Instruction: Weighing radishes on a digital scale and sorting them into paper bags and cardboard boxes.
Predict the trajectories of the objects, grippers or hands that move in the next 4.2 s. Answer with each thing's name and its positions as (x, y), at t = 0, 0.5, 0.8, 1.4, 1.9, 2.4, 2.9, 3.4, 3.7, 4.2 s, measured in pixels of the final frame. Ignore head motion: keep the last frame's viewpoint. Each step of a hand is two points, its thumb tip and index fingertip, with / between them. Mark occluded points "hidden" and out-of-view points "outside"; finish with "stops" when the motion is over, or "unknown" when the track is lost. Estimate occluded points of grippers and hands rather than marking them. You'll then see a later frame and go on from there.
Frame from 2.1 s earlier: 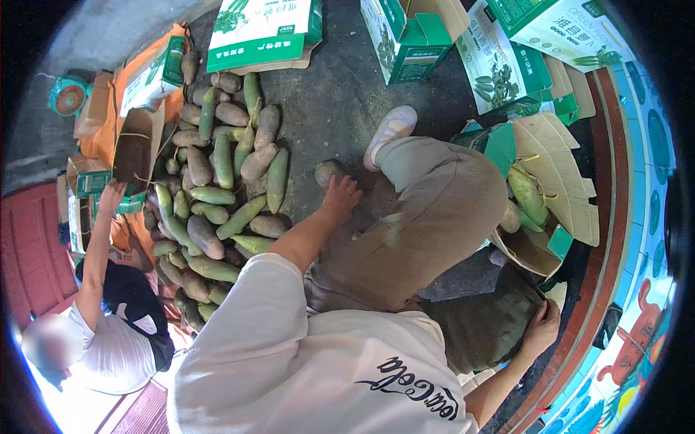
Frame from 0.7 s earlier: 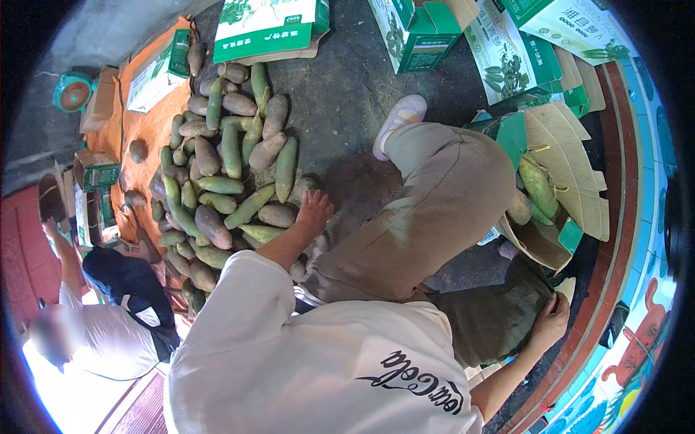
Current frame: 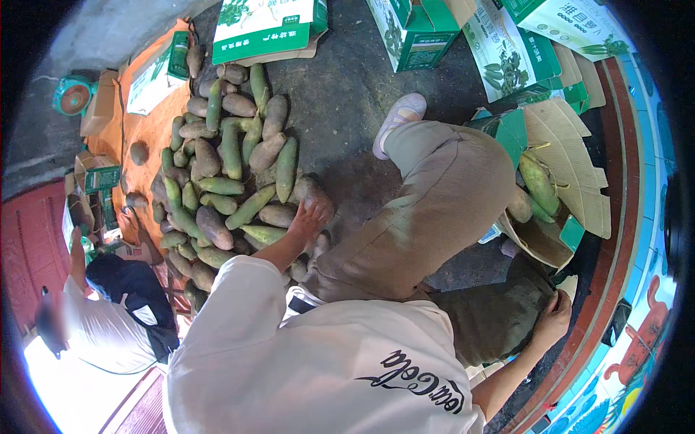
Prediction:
open green radish carton with yellow handles: hidden hidden hidden hidden hidden (487, 401) (470, 370) (461, 365) (469, 366) (536, 380)
left hand: (318, 231)/(330, 215) (311, 244)/(315, 234) (306, 250)/(310, 238) (309, 242)/(314, 235) (293, 231)/(299, 219) (265, 203)/(270, 194) (298, 168)/(303, 161) (327, 166)/(329, 151) (367, 118)/(378, 100) (488, 91)/(506, 65)
right hand: (559, 294)/(565, 291) (560, 294)/(564, 291) (560, 294)/(565, 291) (560, 296)/(565, 293) (555, 296)/(560, 294) (558, 325)/(562, 322) (464, 355)/(472, 359) (462, 355)/(460, 355) (477, 366)/(474, 370) (538, 387)/(542, 388)

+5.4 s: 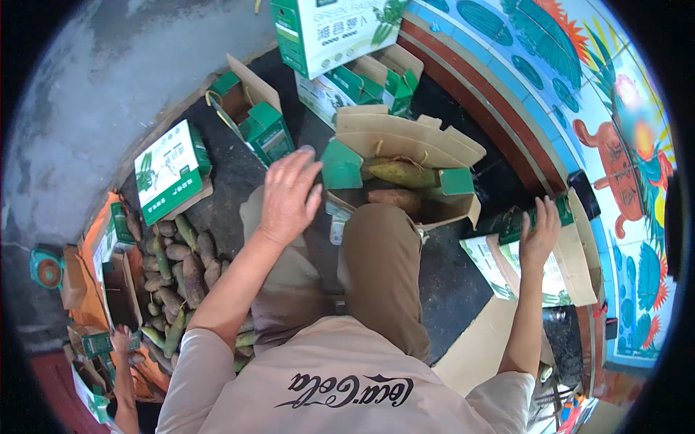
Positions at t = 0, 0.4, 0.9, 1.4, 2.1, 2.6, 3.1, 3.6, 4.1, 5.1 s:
green and white carton filled with radishes: (404, 179) (406, 175) (394, 174) (392, 187) (475, 301) (458, 384) (479, 374) (479, 374) hidden hidden
open green radish carton with yellow handles: (532, 258) (548, 253) (548, 253) (548, 253) (548, 253) (548, 253) (546, 253) (559, 206) (404, 173) (390, 181)
left hand: (317, 188)/(319, 165) (337, 192)/(338, 168) (387, 228)/(387, 219) (374, 224)/(373, 222) (431, 329)/(430, 327) (467, 304)/(476, 298) (309, 194)/(314, 173) (255, 264)/(250, 253) (259, 288)/(259, 282) (275, 333)/(267, 327)
right hand: (532, 215)/(543, 199) (469, 169)/(476, 149) (449, 154)/(455, 143) (440, 164)/(439, 162) (518, 324)/(522, 322) (498, 406)/(501, 406) (575, 277)/(592, 261) (585, 248)/(591, 246) (428, 204)/(428, 201) (430, 207)/(429, 191)

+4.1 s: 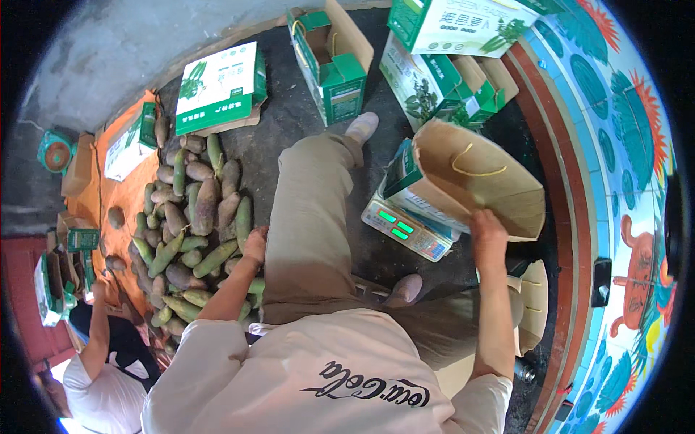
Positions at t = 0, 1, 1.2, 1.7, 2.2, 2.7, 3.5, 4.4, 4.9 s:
open green radish carton with yellow handles: (465, 182) (450, 185) (454, 185) (454, 185) (454, 185) (454, 185) (454, 185) (451, 186) (448, 184)
long green radish: hidden (217, 256) (217, 256) (217, 256) (217, 256) (217, 256) (224, 255) (234, 241) (255, 161)
left hand: (272, 236)/(273, 229) (269, 285)/(262, 276) (268, 283)/(261, 272) (229, 273)/(216, 258) (214, 276)/(206, 265) (212, 272)/(197, 271) (233, 279)/(220, 275) (236, 243)/(240, 247) (238, 181)/(249, 181)
right hand: (478, 223)/(480, 221) (478, 227)/(483, 211) (525, 242)/(530, 234) (543, 254)/(545, 251) (538, 253)/(541, 250) (530, 250)/(534, 245) (526, 247)/(529, 242) (453, 232)/(457, 214) (449, 222)/(451, 215)

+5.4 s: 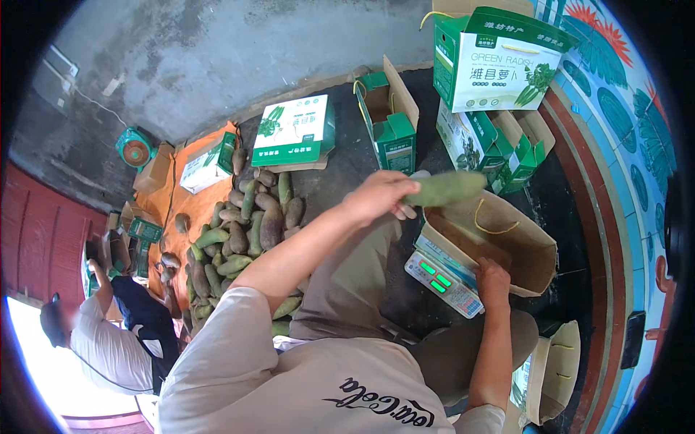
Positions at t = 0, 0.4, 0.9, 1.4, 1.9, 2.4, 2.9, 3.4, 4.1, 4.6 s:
long green radish: (443, 189) (475, 241) hidden hidden hidden hidden hidden hidden hidden hidden
pale green tapered radish: (285, 307) (285, 307) (285, 307) (285, 307) (285, 311) (289, 295) (296, 165) (470, 217) hidden hidden
left hand: (419, 186)/(419, 192) (478, 233)/(470, 220) (387, 173)/(393, 161) (301, 278)/(299, 274) (304, 313)/(296, 301) (303, 292)/(298, 278) (318, 179)/(299, 159) (477, 195)/(465, 185) (297, 235)/(293, 231) (291, 285)/(285, 277)

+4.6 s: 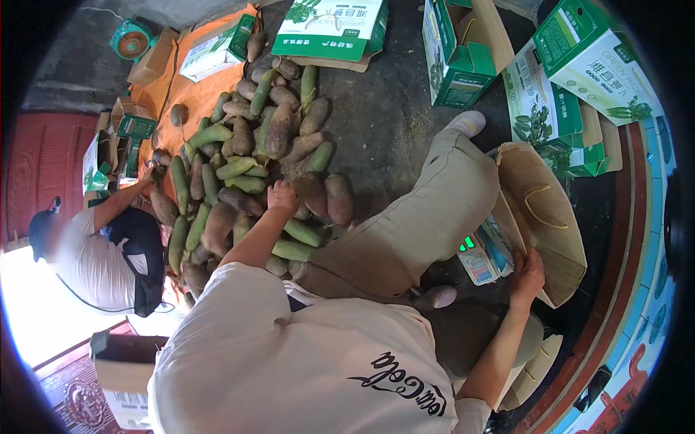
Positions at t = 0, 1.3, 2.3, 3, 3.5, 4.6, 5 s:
open green radish carton with yellow handles: (534, 224) (533, 222) (533, 222) (535, 238) (536, 227) (533, 221) (535, 221)
small brown radish: (295, 208) (291, 206) (300, 175) (541, 171) (529, 240) stops
left hand: (297, 201)/(291, 189) (298, 234)/(283, 208) (314, 187)/(292, 165) (544, 211)/(579, 173) (528, 182)/(549, 153) (306, 207)/(304, 181) (313, 198)/(309, 171)

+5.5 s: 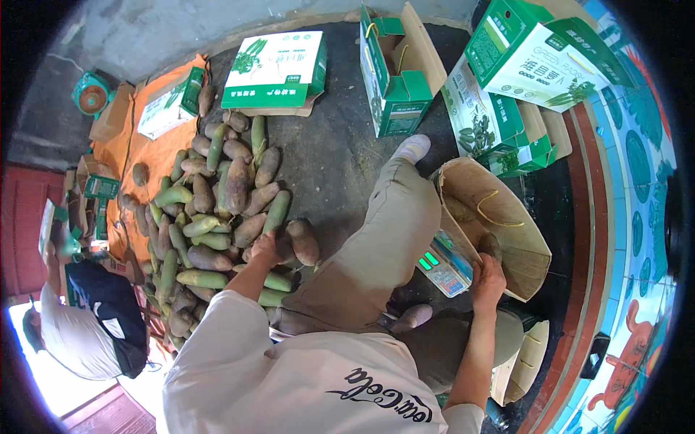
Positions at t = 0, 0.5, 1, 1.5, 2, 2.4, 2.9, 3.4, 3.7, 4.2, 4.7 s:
dirt-covered brown radish: (278, 248) (280, 203) (484, 185) hidden hidden hidden hidden hidden hidden hidden hidden
large green tapered radish: (276, 281) (276, 281) (276, 281) (276, 281) (276, 281) (276, 281) (276, 281) (246, 279) (244, 284) (269, 274) (358, 142)
left hand: (283, 263)/(271, 236) (285, 219)/(265, 193) (466, 198)/(463, 142) (481, 206)/(481, 174) (294, 220)/(291, 220) (270, 280)/(273, 271) (284, 289)/(292, 276) (292, 282)/(295, 279) (289, 283)/(292, 278) (278, 231)/(270, 215) (309, 127)/(299, 118)

